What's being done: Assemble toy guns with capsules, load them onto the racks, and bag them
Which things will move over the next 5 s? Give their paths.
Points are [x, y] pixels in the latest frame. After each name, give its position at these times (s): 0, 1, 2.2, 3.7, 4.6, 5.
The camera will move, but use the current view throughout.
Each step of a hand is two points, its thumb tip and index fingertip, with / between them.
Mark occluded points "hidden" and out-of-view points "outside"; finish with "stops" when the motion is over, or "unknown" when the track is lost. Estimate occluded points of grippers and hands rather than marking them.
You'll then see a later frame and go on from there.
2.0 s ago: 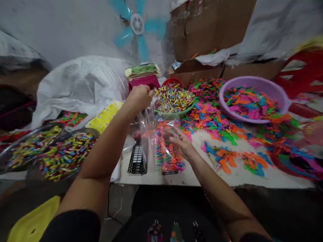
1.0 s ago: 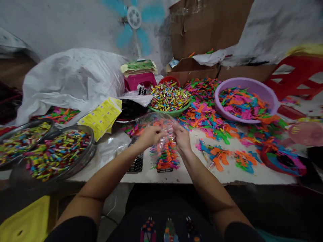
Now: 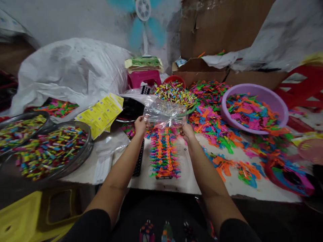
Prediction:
clear plastic bag: [166, 113] [167, 122] [168, 137] [164, 138] [162, 142] [162, 158]
rack loaded with colorful toy guns: [164, 153] [164, 153] [162, 184] [161, 171] stops
left hand: [147, 117]/[148, 119] [149, 126]/[151, 127] [155, 154]/[153, 152] [150, 154]/[146, 161] [144, 167]/[144, 171] [144, 183]/[141, 187]
right hand: [181, 117]/[181, 123] [175, 127]/[175, 125] [172, 157]/[173, 157] [179, 161]/[181, 166] [179, 170]/[178, 174] [183, 187]/[183, 190]

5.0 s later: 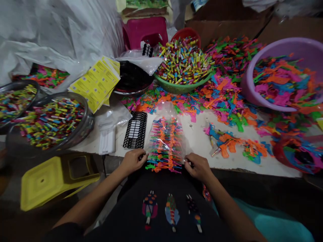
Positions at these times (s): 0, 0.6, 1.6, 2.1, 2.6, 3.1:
clear plastic bag: [166, 133] [163, 143] [200, 77] [177, 142] [178, 140] [173, 141]
rack loaded with colorful toy guns: [166, 145] [166, 145] [190, 108] [173, 133] [174, 135] [170, 133]
left hand: [147, 155]/[145, 158] [143, 174]/[141, 180] [145, 4]/[153, 44] [163, 173]/[158, 175] [166, 178]/[162, 178] [160, 183]/[159, 174]
right hand: [186, 161]/[186, 162] [185, 178]/[189, 185] [316, 9]/[267, 45] [213, 166]/[211, 162] [172, 167]/[168, 164] [197, 180]/[185, 165]

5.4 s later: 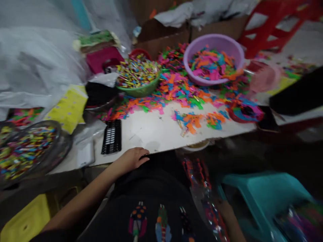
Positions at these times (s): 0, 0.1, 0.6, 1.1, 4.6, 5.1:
clear plastic bag: [211, 214] [201, 198] hidden hidden hidden hidden
rack loaded with colorful toy guns: [215, 220] [205, 205] hidden hidden hidden hidden
yellow label sheet: [68, 108] [68, 108] [68, 108] [66, 106] [140, 122] [144, 128]
left hand: [148, 158]/[149, 155] [137, 152]/[138, 148] [100, 117]/[100, 115] [92, 103]/[94, 102] unknown
right hand: [216, 186]/[215, 190] [203, 167]/[202, 169] [177, 111]/[177, 110] [146, 127]/[146, 126] [161, 131]/[160, 127] [169, 139]/[170, 127]

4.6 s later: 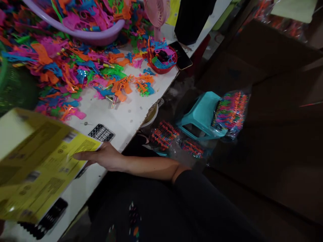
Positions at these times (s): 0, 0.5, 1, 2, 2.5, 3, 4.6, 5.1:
yellow label sheet: [38, 165] [56, 168] [26, 167] outside outside outside outside outside
right hand: [75, 157]/[73, 150] [87, 162]/[80, 143] [98, 151]/[91, 132] [43, 168]/[41, 166] unknown

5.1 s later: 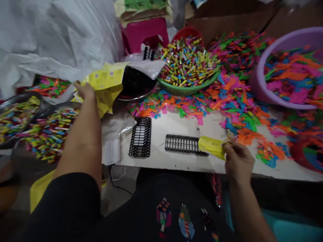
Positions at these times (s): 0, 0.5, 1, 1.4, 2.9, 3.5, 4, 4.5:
empty black plastic rack: [187, 145] [187, 145] [185, 144] [185, 144] [186, 144] [188, 145] [187, 143] [182, 157]
single yellow label: [212, 147] [190, 145] [188, 144] [188, 144] [187, 144] [187, 143] [188, 143] hidden
left hand: [88, 76]/[89, 78] [162, 129]/[161, 124] [178, 149]/[178, 137] [181, 152]/[179, 137] [182, 154]/[179, 137] [182, 155]/[179, 137] [179, 152]/[183, 149] [181, 142]/[182, 143]
right hand: [225, 145]/[231, 144] [198, 139]/[199, 139] [194, 138]/[195, 138] [194, 138]/[194, 138] [195, 137]/[194, 138] [180, 161]/[177, 148] [194, 156]/[189, 151] [226, 138]/[227, 135]

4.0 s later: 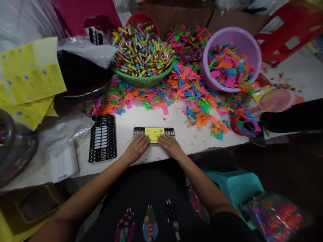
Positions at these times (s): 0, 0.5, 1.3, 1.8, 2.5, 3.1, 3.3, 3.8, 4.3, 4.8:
empty black plastic rack: [154, 134] [151, 150] [153, 149] [153, 146] [153, 145] [155, 149] stops
handful of colorful capsules: hidden hidden hidden hidden [156, 50] [149, 120] [150, 122] [144, 129] [148, 127] [150, 128]
left hand: [147, 145]/[151, 141] [148, 135]/[149, 136] [145, 141]/[147, 134] [146, 146]/[145, 134] [145, 145]/[145, 135] [146, 133]/[142, 124] [144, 129]/[142, 122] [142, 118]/[146, 119] [144, 122]/[148, 122] [153, 125]/[154, 125]
right hand: [161, 146]/[157, 142] [188, 123]/[188, 121] [154, 107]/[157, 100] [152, 73]/[150, 64] [147, 50]/[151, 45] [148, 116]/[148, 114] [150, 117]/[150, 113] [146, 133]/[141, 125] [159, 114]/[155, 112] [156, 113]/[151, 114]

